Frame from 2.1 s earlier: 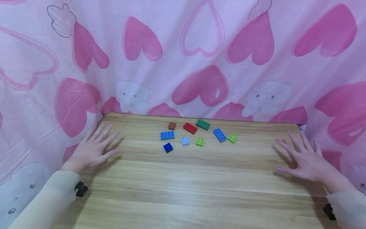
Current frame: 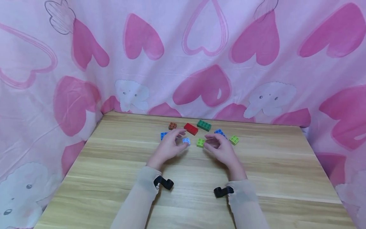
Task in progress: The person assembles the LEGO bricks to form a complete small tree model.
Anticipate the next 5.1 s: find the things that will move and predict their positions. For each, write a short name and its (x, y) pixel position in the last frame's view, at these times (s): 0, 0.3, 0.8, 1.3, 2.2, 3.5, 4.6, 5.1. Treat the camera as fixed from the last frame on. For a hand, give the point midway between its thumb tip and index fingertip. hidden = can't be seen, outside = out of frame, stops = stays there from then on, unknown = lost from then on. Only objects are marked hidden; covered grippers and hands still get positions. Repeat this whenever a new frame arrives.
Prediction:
light blue square brick: (186, 141) (186, 142) (187, 141) (187, 141) (194, 138) (198, 140) stops
left hand: (187, 137) (189, 139) (190, 142) (191, 141) (198, 139) stops
right hand: (205, 140) (203, 141) (200, 144) stops

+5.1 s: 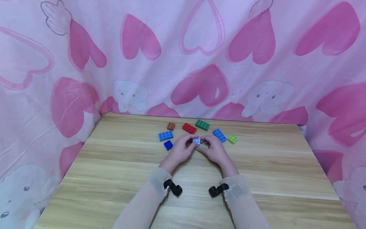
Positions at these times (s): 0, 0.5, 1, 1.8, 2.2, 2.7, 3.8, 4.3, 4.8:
left hand: (198, 140) (199, 140) (198, 140) (198, 141) (192, 139) (171, 136) (167, 145) stops

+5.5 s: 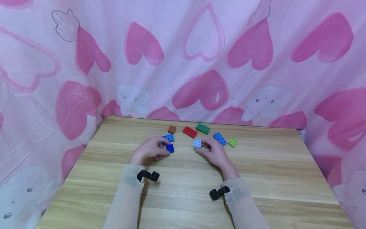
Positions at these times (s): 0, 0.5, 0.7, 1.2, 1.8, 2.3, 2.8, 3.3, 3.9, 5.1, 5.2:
dark blue square brick: (170, 148) (169, 148) (170, 148) (177, 145) (192, 139) (197, 140) stops
left hand: (170, 150) (170, 150) (170, 150) (177, 146) (191, 139) (197, 140) stops

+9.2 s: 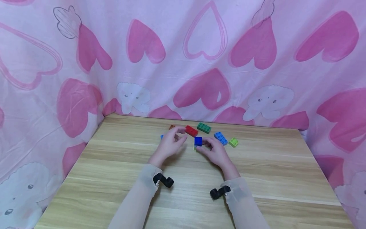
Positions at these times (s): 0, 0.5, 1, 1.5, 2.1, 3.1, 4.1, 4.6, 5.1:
blue rectangular brick: (162, 137) (162, 137) (162, 137) (162, 137) (168, 137) (175, 137) (185, 138) (189, 138) (191, 138)
left hand: (186, 133) (177, 130) (165, 127) (166, 132) (172, 136) (179, 135) (191, 135) (195, 137) (197, 137)

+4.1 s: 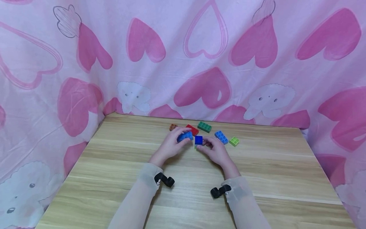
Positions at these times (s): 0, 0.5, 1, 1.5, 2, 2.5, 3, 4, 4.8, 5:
blue rectangular brick: (185, 137) (190, 137) (191, 138) stops
left hand: (191, 134) (195, 136) (197, 136) stops

